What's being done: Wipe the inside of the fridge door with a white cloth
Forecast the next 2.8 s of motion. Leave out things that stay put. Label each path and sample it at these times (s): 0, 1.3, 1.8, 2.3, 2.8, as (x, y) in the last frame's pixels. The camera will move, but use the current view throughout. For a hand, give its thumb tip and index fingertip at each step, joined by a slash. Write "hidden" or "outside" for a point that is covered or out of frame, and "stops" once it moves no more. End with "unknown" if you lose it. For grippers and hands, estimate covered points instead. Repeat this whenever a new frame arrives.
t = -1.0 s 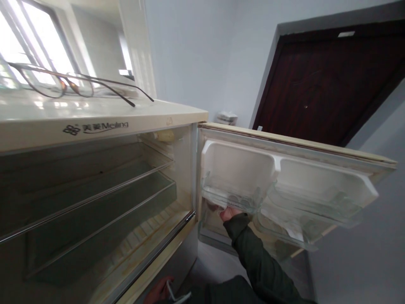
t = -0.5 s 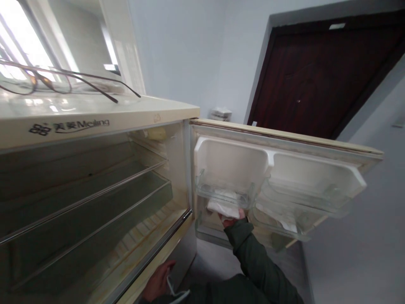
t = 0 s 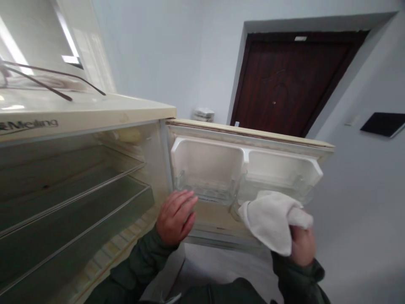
white cloth: (272, 220) (256, 144) (306, 160) (285, 202) hidden
left hand: (188, 215)/(194, 206) (210, 195)/(211, 192) (213, 193)/(212, 191) stops
right hand: (277, 217)/(280, 213) (247, 150)/(234, 143) (304, 166)/(296, 158) (278, 199)/(283, 196) unknown

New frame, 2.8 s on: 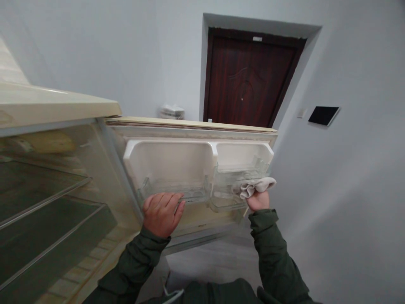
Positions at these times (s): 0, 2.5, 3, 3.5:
white cloth: hidden (240, 209) (203, 219) (166, 230)
left hand: (183, 199)/(181, 196) (159, 216)/(148, 205) (154, 217)/(153, 205) (154, 220)/(152, 207)

